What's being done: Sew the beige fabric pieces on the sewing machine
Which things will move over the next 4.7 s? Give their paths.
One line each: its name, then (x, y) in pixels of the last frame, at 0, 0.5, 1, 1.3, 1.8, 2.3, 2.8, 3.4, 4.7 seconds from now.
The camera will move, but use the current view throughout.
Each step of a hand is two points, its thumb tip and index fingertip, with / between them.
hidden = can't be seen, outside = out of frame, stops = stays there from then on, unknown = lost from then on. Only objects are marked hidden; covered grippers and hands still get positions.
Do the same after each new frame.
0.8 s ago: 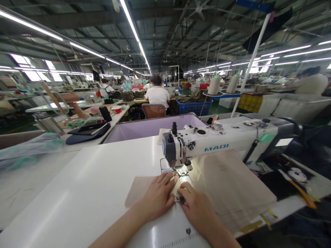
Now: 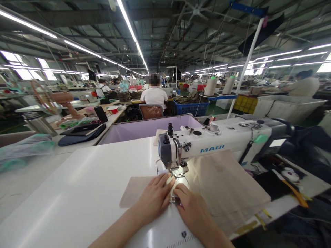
beige fabric piece: (146, 191) (149, 190) (148, 173) (147, 173) (146, 174) (146, 178) (169, 220) (169, 199) (160, 198)
small thread snips: (176, 200) (180, 208) (176, 190) (178, 196) (180, 199) (180, 199) (178, 206) (177, 187) (186, 200)
left hand: (170, 192)/(177, 181) (170, 209)/(180, 196) (167, 187)/(173, 183) (166, 183)/(173, 177) (165, 185)/(171, 177) (165, 185)/(172, 178) (170, 201)/(177, 195) (168, 184)/(173, 182) (162, 217)/(169, 199)
right hand: (180, 201)/(173, 197) (184, 208)/(173, 200) (180, 192)/(171, 188) (183, 199)/(172, 193) (185, 203)/(173, 192) (185, 202)/(173, 191) (185, 207)/(174, 199) (180, 187)/(176, 187) (185, 198)/(183, 204)

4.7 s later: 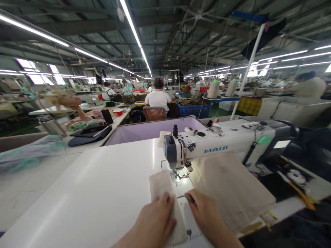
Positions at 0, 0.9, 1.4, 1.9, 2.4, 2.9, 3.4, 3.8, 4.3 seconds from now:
beige fabric piece: (164, 196) (157, 149) stops
beige fabric piece: (229, 188) (225, 193) (208, 203) (184, 219) (171, 210) (165, 210) (166, 209) (167, 212) (168, 214)
small thread snips: (190, 198) (225, 214) (217, 208) (210, 203) (202, 198) (198, 207) (197, 206) (199, 208) (199, 209)
left hand: (167, 215)/(173, 197) (173, 200)/(179, 193) (172, 207)/(181, 192) (165, 247)/(179, 244) (147, 203)/(148, 215) (146, 206)/(142, 218) (147, 205)/(141, 220) (142, 205)/(137, 196) (141, 209)/(140, 197)
right hand: (189, 197)/(187, 202) (220, 212)/(218, 214) unknown

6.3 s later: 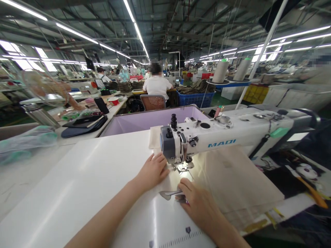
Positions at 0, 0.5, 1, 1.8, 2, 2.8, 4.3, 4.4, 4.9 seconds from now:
beige fabric piece: (163, 165) (164, 168) (160, 155) (146, 179) (150, 198) (149, 191) (164, 189) (163, 191) (148, 196)
small thread snips: (181, 198) (180, 195) (180, 189) (185, 194) (185, 202) (184, 201) (196, 190) (192, 199) (185, 206)
left hand: (169, 171)/(170, 169) (173, 195)/(182, 187) (169, 179)/(177, 173) (173, 192)/(176, 186) (176, 208)/(182, 196) (175, 206)/(184, 193) (149, 178)/(149, 179) (146, 181)/(145, 183) (178, 197)/(181, 182)
right hand: (182, 198)/(179, 195) (184, 195)/(178, 189) (182, 188)/(175, 183) (185, 194)/(177, 185) (189, 203)/(179, 197) (188, 200)/(180, 197) (192, 188)/(185, 178) (190, 197)/(181, 188) (192, 208)/(181, 205)

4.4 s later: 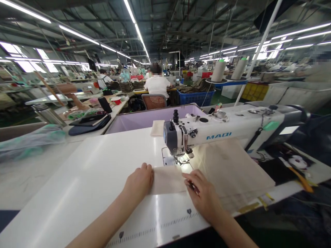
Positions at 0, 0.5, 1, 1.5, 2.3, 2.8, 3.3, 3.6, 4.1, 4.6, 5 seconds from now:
beige fabric piece: (165, 180) (153, 183) (152, 177) (152, 175) (155, 174) (154, 159) (153, 158) (152, 158) (176, 196) (175, 185) (174, 176)
small thread snips: (192, 185) (186, 192) (183, 191) (183, 192) (186, 196) (182, 179) (183, 183) (182, 184) (186, 190) (182, 178) (213, 173)
left hand: (150, 172)/(149, 173) (180, 185)/(182, 172) (178, 182)/(181, 168) (179, 181)/(181, 166) (177, 195)/(185, 184) (174, 174)/(179, 171) (172, 170)/(178, 165) (172, 170)/(178, 165) (176, 186)/(182, 180) (172, 174)/(177, 170) (177, 191)/(183, 181)
right hand: (190, 184)/(182, 176) (192, 194)/(182, 192) (191, 194)/(180, 189) (190, 194)/(180, 189) (191, 196)/(180, 190) (184, 179)/(178, 177) (187, 184)/(176, 177) (187, 185)/(176, 177) (190, 192)/(179, 184) (187, 180)/(177, 176) (209, 173)/(212, 175)

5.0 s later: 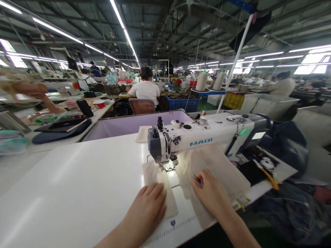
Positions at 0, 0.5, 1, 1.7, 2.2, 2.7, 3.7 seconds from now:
beige fabric piece: (158, 187) (147, 167) (139, 150) stops
beige fabric piece: (209, 179) (206, 180) (172, 207) (155, 213) (153, 210) (155, 204) (148, 211)
small thread snips: (198, 180) (203, 183) (175, 233) (184, 235) (183, 222) (183, 206) (185, 204)
left hand: (162, 203)/(168, 191) (153, 183)/(158, 176) (153, 228)/(169, 227) (128, 232)/(145, 224) (133, 225)/(146, 210) (134, 210)/(134, 223) (122, 212)/(124, 219)
right hand: (194, 180)/(197, 182) (196, 181)/(198, 186) (164, 234)/(166, 238) (182, 242)/(179, 241) (182, 230)/(171, 229) (176, 207)/(175, 209) (175, 202)/(173, 202)

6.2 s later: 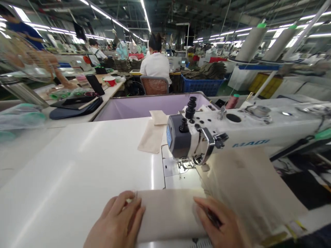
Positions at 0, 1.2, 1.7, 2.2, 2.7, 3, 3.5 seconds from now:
beige fabric piece: (168, 214) (169, 212) (168, 212) (169, 213) (171, 183) (169, 171) (169, 170)
small thread snips: (211, 216) (210, 212) (209, 209) (201, 208) (194, 209) (186, 201) (185, 201)
right hand: (198, 210)/(193, 204) (199, 204)/(193, 203) (198, 200)/(193, 203) (202, 205)/(195, 204) (193, 204)/(189, 204) (190, 201)/(181, 195) (187, 199)/(181, 194)

